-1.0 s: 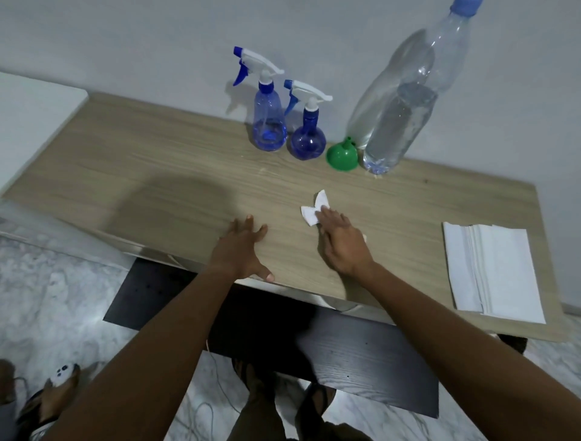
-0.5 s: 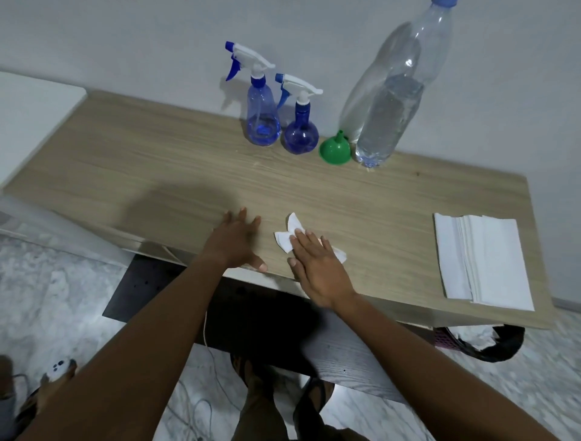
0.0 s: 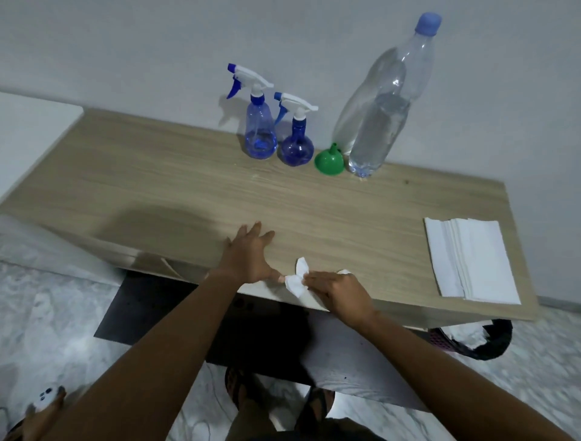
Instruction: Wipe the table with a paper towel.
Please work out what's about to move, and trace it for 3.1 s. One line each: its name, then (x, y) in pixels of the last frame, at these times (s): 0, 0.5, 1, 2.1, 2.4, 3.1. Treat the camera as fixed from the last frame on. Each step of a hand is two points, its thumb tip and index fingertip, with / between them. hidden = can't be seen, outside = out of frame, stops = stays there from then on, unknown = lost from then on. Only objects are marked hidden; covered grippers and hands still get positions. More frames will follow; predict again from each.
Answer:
crumpled white paper towel: (300, 279) (365, 217) (306, 228) (362, 251) (504, 260) (574, 282)
left hand: (283, 279)/(270, 228) (310, 288)/(308, 230) (279, 281)/(265, 229) (294, 268)/(300, 244) (411, 274)/(418, 253) (550, 303)/(520, 266)
right hand: (318, 287)/(305, 284) (360, 240)/(357, 229) (299, 254)/(302, 237) (369, 260)/(363, 257) (503, 277)/(501, 260) (580, 299)/(574, 288)

